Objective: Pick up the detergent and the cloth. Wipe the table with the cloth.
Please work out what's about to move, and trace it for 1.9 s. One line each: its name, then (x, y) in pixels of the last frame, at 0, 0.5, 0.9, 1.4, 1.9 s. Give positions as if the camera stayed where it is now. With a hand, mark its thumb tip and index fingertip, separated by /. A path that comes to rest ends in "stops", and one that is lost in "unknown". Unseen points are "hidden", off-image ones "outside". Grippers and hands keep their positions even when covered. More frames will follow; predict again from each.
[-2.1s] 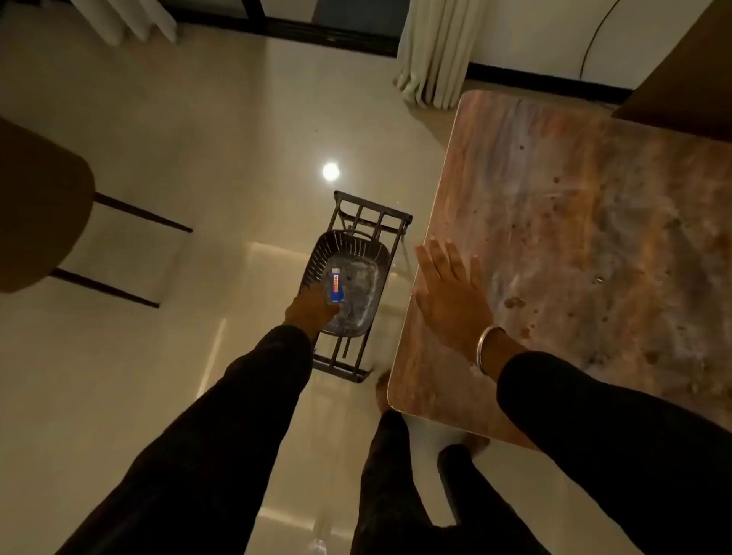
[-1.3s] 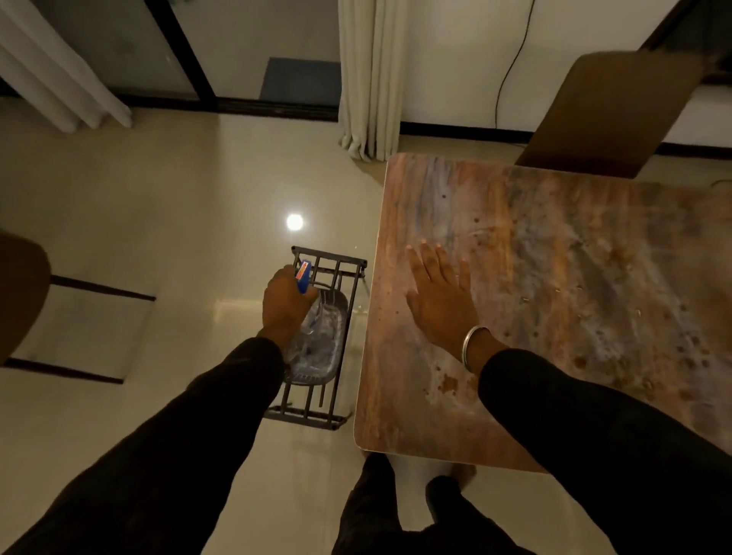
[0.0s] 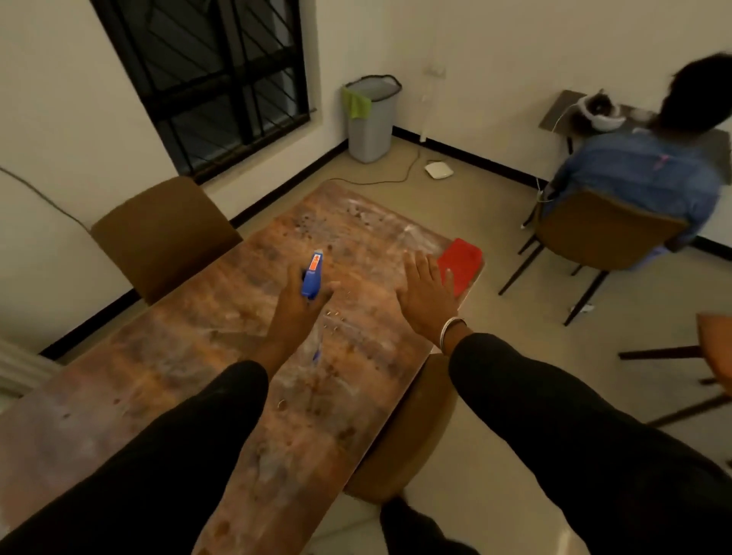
blue-topped spray bottle: (311, 307) (394, 283) (385, 275) (334, 304) (176, 412)
red cloth: (461, 264) (461, 264) (458, 263) (369, 275) (264, 322)
left hand: (335, 284)/(317, 279) (408, 273)/(396, 264) (398, 267)/(389, 261) (346, 292)/(343, 282) (189, 386)/(182, 386)
right hand: (399, 287)/(408, 254) (460, 289)/(458, 268) (453, 277)/(444, 257) (380, 282)/(379, 265) (267, 329)/(255, 326)

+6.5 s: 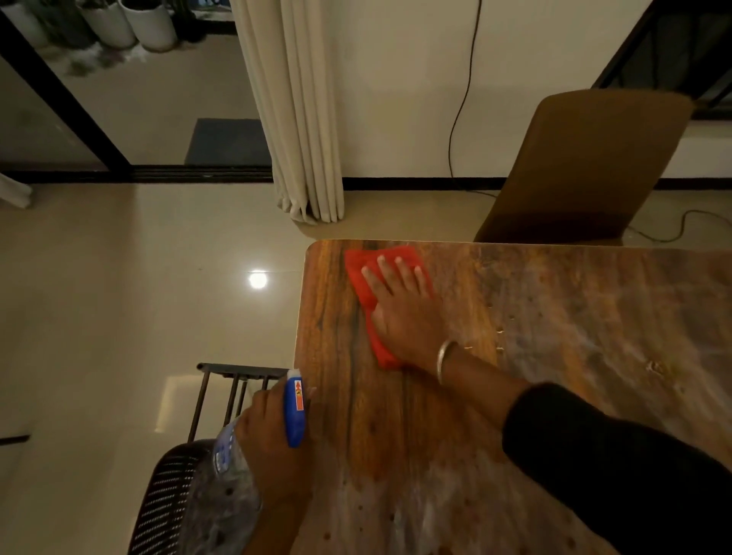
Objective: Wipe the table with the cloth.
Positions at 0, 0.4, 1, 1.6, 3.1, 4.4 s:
blue-topped spray bottle: hidden (273, 399) (383, 287) (412, 325) (631, 353) (651, 304)
red cloth: (388, 300) (415, 371) (460, 374) (500, 311) (645, 403) (656, 275)
right hand: (372, 306)/(370, 269) (401, 392)/(395, 339) (434, 389)/(435, 337) (475, 313)/(483, 276) (622, 409)/(615, 362) (638, 272)/(641, 242)

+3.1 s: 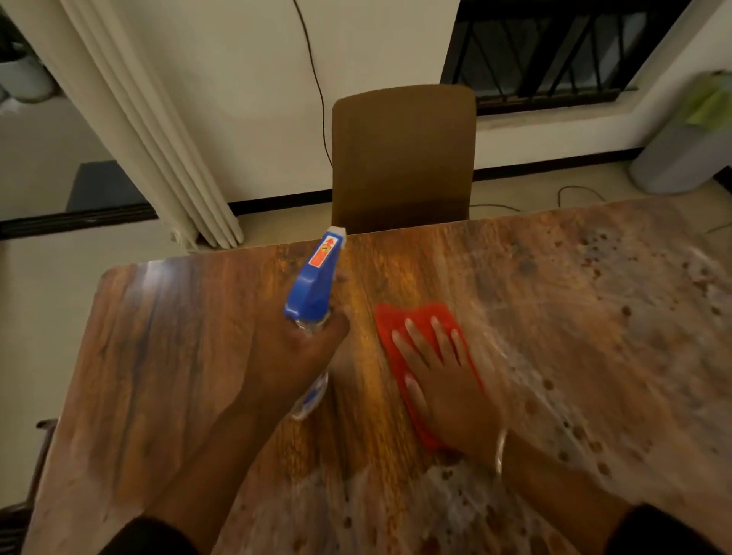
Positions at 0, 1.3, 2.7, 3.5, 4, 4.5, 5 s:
blue-topped spray bottle: (310, 320) (347, 271) (471, 272) (588, 298) (619, 278) (621, 241) (616, 210)
red cloth: (427, 366) (450, 246) (492, 250) (659, 356) (666, 367) (646, 278) (583, 288)
left hand: (348, 311)/(327, 280) (378, 253)/(364, 235) (511, 262)/(495, 247) (639, 302)/(620, 296) (652, 280)/(644, 276) (644, 231)/(638, 235) (635, 195)/(654, 176)
right hand: (408, 376)/(401, 333) (432, 246)/(435, 218) (476, 247)/(476, 220) (663, 359)/(653, 332) (655, 360)/(647, 332) (627, 266)/(631, 245) (570, 289)/(559, 259)

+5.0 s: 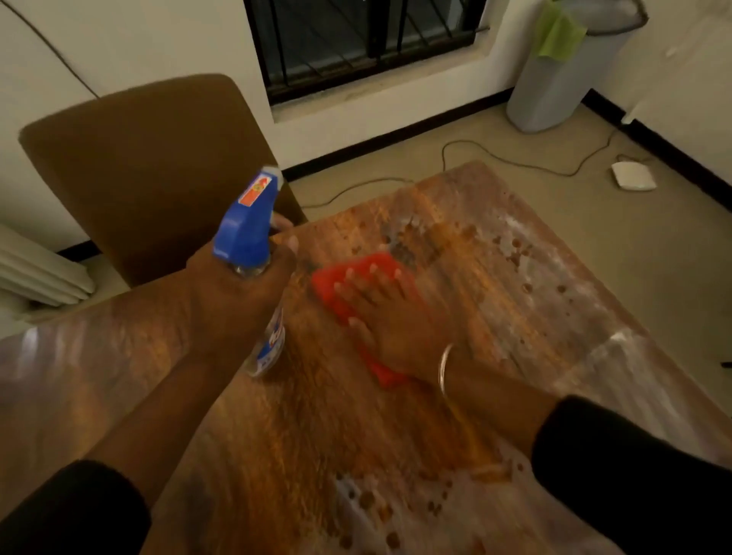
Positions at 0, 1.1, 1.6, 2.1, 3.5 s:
blue-topped spray bottle: (253, 269) (338, 253) (393, 232) (395, 237) (450, 244)
red cloth: (369, 311) (399, 240) (421, 259) (475, 218) (539, 288)
left hand: (293, 233)/(281, 212) (370, 225)/(359, 222) (425, 205)/(410, 214) (421, 218)/(419, 220) (491, 245)/(479, 222)
right hand: (352, 317)/(341, 281) (374, 247)/(364, 221) (387, 268)/(376, 242) (451, 218)/(455, 194) (523, 286)/(522, 256)

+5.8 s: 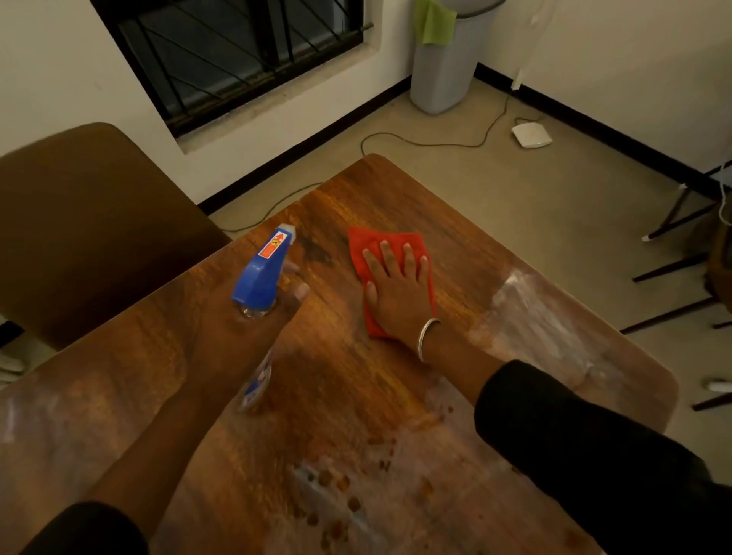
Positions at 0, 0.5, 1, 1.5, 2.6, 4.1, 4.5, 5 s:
blue-topped spray bottle: (257, 311) (302, 339) (371, 329) (368, 427) (429, 494) (418, 408) (457, 398) (467, 373)
red cloth: (391, 278) (483, 261) (515, 277) (610, 347) (605, 418) (471, 423) (542, 327) (546, 323)
left hand: (304, 285)/(286, 285) (349, 330)/(337, 319) (421, 322)/(421, 290) (421, 429)/(422, 400) (451, 514)/(456, 496) (464, 398)/(464, 400) (506, 398)/(490, 382) (515, 364)/(502, 358)
right hand: (369, 282)/(371, 253) (466, 256)/(474, 230) (508, 260)/(519, 238) (590, 344)/(595, 315) (611, 387)/(595, 365) (454, 442)/(453, 395) (513, 320)/(530, 291) (521, 315)/(533, 288)

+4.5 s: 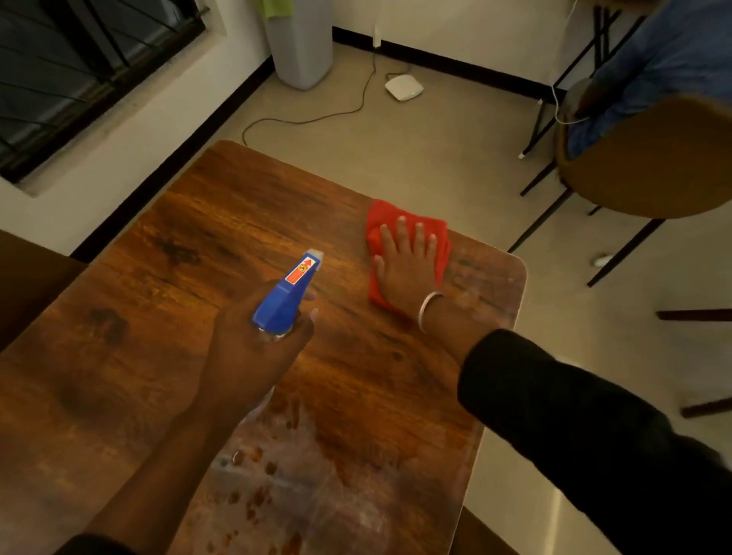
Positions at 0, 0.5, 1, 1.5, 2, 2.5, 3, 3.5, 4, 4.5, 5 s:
blue-topped spray bottle: (274, 332) (284, 308) (328, 297) (380, 274) (376, 280) (375, 284) (353, 315) (319, 357) (204, 418) (140, 512) outside
red cloth: (406, 254) (409, 250) (452, 306) (470, 320) (494, 303) (501, 278) (471, 294) (435, 415) (412, 437) (289, 396) (295, 451)
left hand: (316, 316)/(307, 309) (327, 287)/(314, 285) (370, 283)/(353, 264) (418, 265)/(399, 256) (420, 261)/(391, 260) (411, 265)/(393, 267) (390, 291)/(375, 293) (359, 330)/(353, 320) (256, 377)/(232, 385) (181, 465)/(162, 487) (119, 539)/(101, 553)
right hand: (379, 256)/(389, 226) (384, 249)/(392, 223) (432, 309)/(433, 278) (449, 323)/(454, 289) (467, 306)/(480, 275) (479, 269)/(496, 242) (442, 301)/(449, 260) (418, 452)/(393, 404) (411, 477)/(379, 432) (272, 432)/(249, 388) (288, 483)/(253, 443)

